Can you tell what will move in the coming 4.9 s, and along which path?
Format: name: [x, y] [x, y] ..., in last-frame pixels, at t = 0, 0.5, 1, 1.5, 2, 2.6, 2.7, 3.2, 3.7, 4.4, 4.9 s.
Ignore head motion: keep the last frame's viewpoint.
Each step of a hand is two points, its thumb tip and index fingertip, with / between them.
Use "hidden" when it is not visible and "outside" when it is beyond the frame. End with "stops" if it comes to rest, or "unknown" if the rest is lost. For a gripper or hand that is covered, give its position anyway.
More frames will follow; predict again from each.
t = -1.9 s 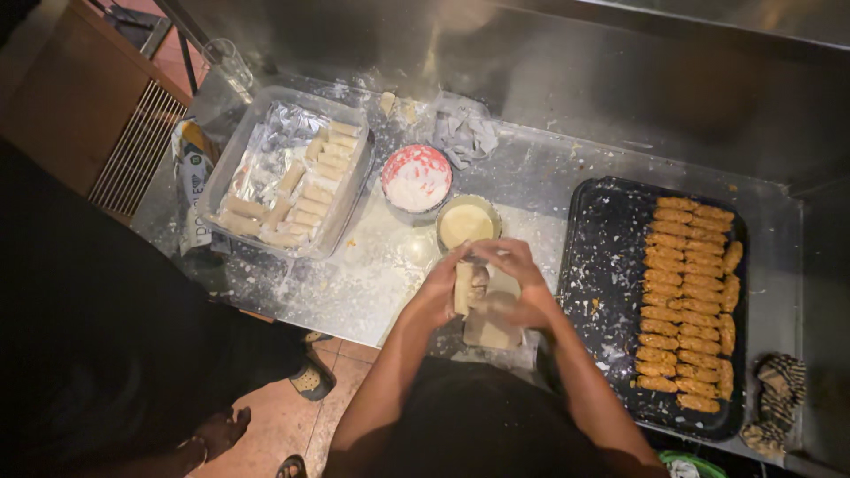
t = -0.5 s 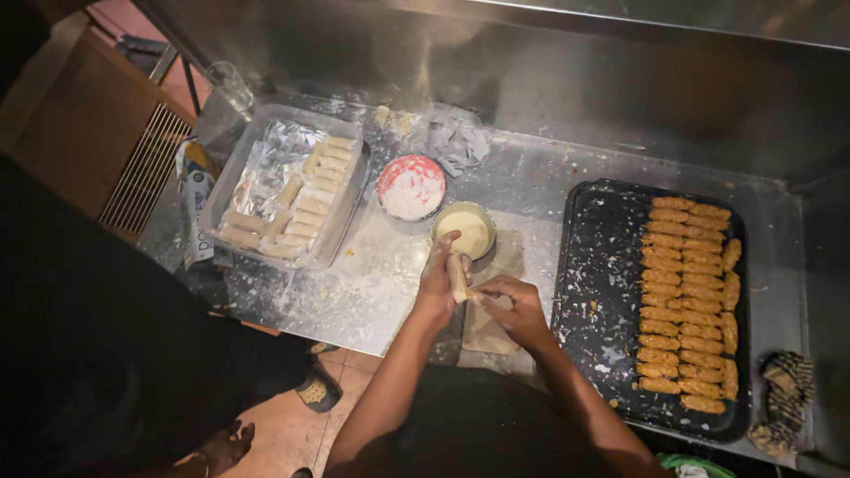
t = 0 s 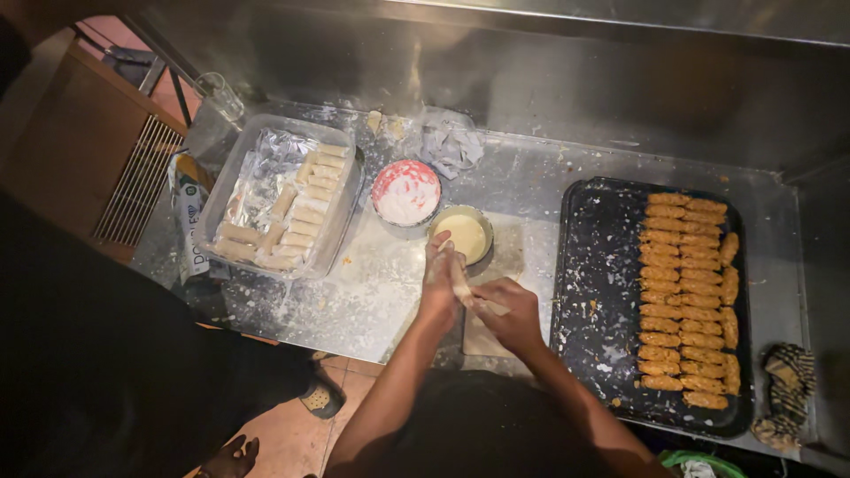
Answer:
pale wrapped spring roll: [460, 280] [453, 275] [457, 282] [456, 281] [454, 282] [465, 271] [465, 262] [472, 268] [483, 278] [476, 298] [473, 297]
left hand: [449, 247]/[450, 234] [432, 251]/[438, 233] [440, 255]/[439, 233] [434, 250]/[444, 234] [432, 248]/[447, 244] [444, 253]/[446, 247] [466, 272]/[447, 248] [488, 274]/[464, 261] [499, 283]/[484, 272] [475, 292]/[479, 231] [471, 275]/[479, 241]
right hand: [472, 304]/[474, 289] [475, 304]/[478, 291] [476, 299]/[475, 288] [479, 294]/[479, 286] [479, 299]/[476, 287] [489, 292]/[490, 276] [496, 282]/[496, 269] [499, 275]/[498, 266] [515, 285]/[520, 261] [495, 297]/[488, 269] [499, 284]/[500, 255]

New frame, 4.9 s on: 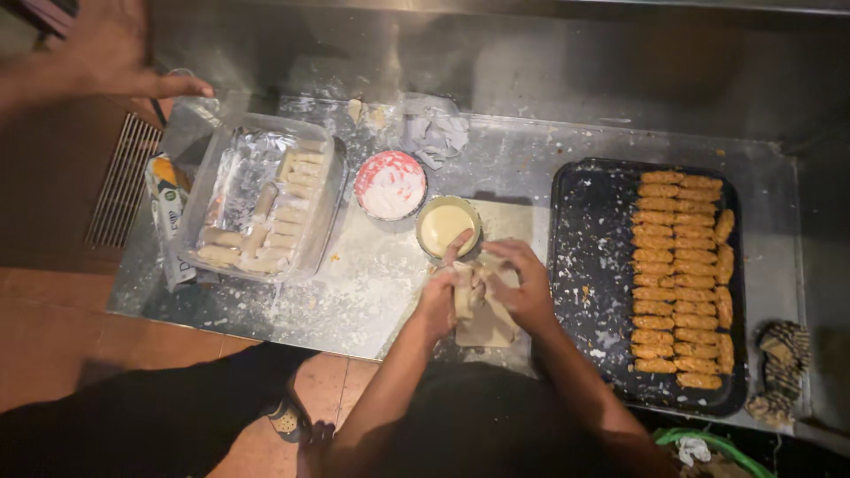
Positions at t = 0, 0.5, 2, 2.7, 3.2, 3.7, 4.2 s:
pale wrapped spring roll: [464, 291] [455, 263] [349, 155] [331, 148] [312, 136] [262, 161] [206, 208]
left hand: [459, 270]/[466, 231] [435, 259]/[426, 231] [346, 186]/[344, 164] [320, 184]/[323, 174] [330, 156]/[336, 144] [269, 168]/[285, 160] [223, 200]/[201, 209]
right hand: [489, 278]/[488, 246] [462, 272]/[457, 254] [376, 170]/[360, 144] [351, 166]/[345, 142] [349, 150]/[340, 135] [394, 175]/[390, 168] [454, 207]/[448, 201]

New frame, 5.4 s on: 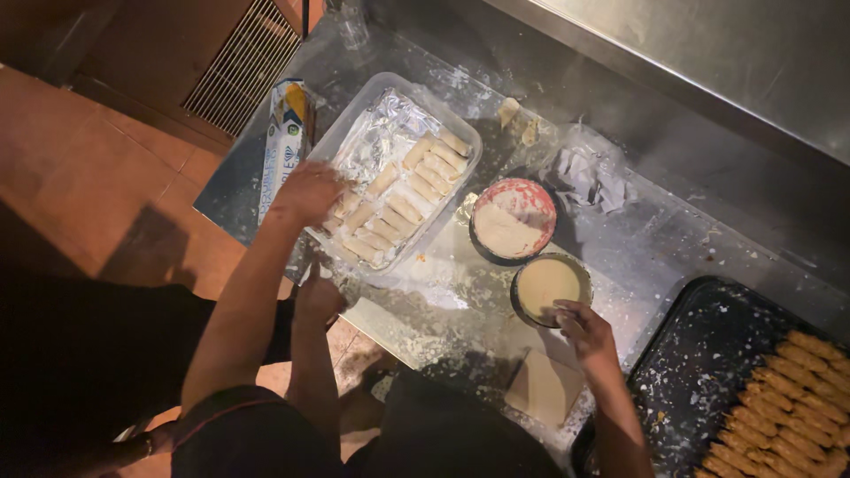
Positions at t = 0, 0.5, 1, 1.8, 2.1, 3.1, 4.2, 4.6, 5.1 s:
orange filling log: hidden hidden outside outside outside outside [572, 433] [540, 405] [528, 408]
left hand: [334, 201]/[351, 187] [332, 213]/[341, 197] [413, 121]/[412, 106] [500, 337]/[506, 317] [496, 310]/[503, 300] [512, 377]/[523, 375] [532, 424]/[538, 405] [516, 417]/[516, 411] [520, 417]/[526, 405]
right hand: [561, 316]/[556, 306] [569, 330]/[569, 317] [520, 289]/[546, 266] [513, 389]/[546, 363] [553, 416]/[586, 387] outside [546, 430]/[554, 429] [551, 433]/[550, 416] [553, 436]/[548, 415]

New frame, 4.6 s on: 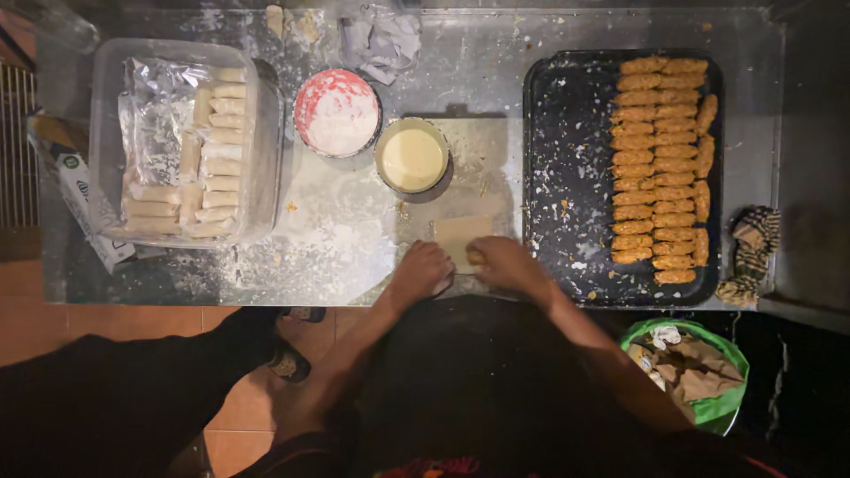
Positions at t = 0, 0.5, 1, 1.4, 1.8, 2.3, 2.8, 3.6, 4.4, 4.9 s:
pale spring roll wrapper: [462, 239] [462, 239] [465, 235] [464, 233] [465, 234] [466, 236] [460, 234] [457, 225] [450, 219] [450, 208]
left hand: [449, 276]/[445, 272] [449, 273]/[447, 261] [448, 272]/[451, 257] [453, 271]/[450, 259] [457, 269]/[453, 256] [458, 269]/[452, 259] [458, 260]/[453, 252] [453, 241]/[456, 231] [438, 229]/[441, 221] [425, 239]/[427, 228]
right hand: [481, 269]/[474, 256] [486, 270]/[474, 257] [475, 275]/[463, 257] [472, 272]/[461, 253] [473, 273]/[463, 245] [489, 261]/[480, 239] [464, 259]/[462, 253] [462, 237]/[462, 226] [459, 233]/[458, 220] [453, 229]/[450, 209]

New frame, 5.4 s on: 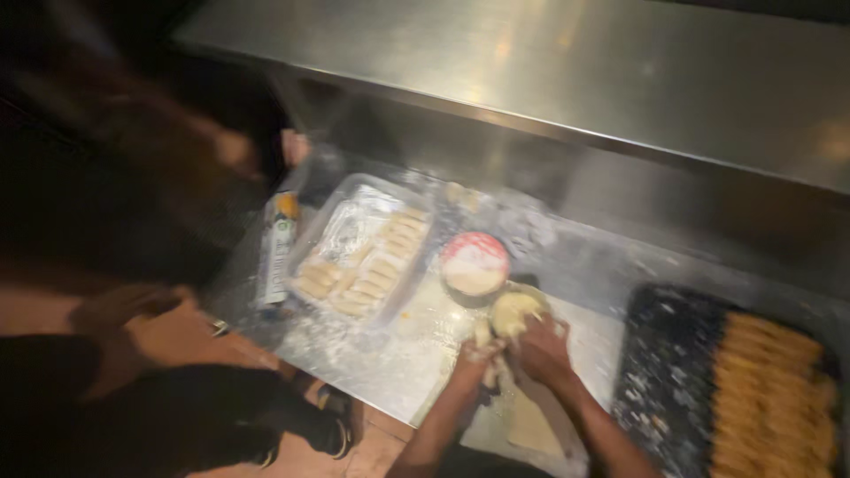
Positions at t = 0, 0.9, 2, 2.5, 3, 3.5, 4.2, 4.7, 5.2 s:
pale spring roll wrapper: [486, 349] [496, 325] [511, 338] [516, 348] [534, 358] [499, 347] [527, 341] [534, 349] [501, 354]
left hand: [503, 342]/[507, 342] [515, 336]/[511, 328] [534, 341]/[523, 347] [531, 344]/[523, 341] [537, 366]/[537, 342] [518, 349]/[515, 343] [545, 345]/[534, 328] [538, 350]/[542, 331] [514, 348]/[508, 318]
right hand: [510, 342]/[517, 330] [520, 351]/[511, 317] [535, 354]/[543, 331] [518, 377]/[527, 341] [539, 368]/[539, 352] [530, 341]/[539, 326] [552, 347]/[555, 331] [545, 364]/[544, 346] [537, 338]/[535, 323]

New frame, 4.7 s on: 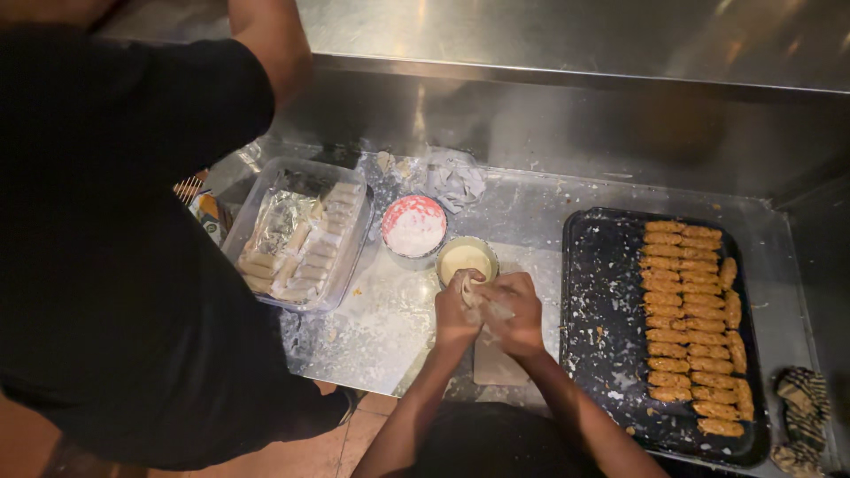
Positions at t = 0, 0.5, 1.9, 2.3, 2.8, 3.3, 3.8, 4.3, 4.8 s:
pale spring roll wrapper: [471, 293] [448, 309] [466, 317] [467, 316] [493, 329] [426, 326] [426, 307] [443, 277] [461, 291]
left hand: [478, 294]/[478, 276] [458, 300]/[448, 274] [462, 319]/[465, 260] [472, 321]/[463, 264] [486, 352]/[494, 330] [439, 318]/[436, 310] [433, 293]/[434, 291] [463, 277]/[453, 275] [480, 298]/[473, 283]
right hand: [482, 304]/[477, 287] [479, 286]/[476, 274] [475, 321]/[468, 297] [476, 316]/[473, 303] [499, 304]/[479, 302] [460, 293]/[479, 291] [459, 282]/[472, 279] [482, 278]/[472, 252] [471, 309]/[464, 279]

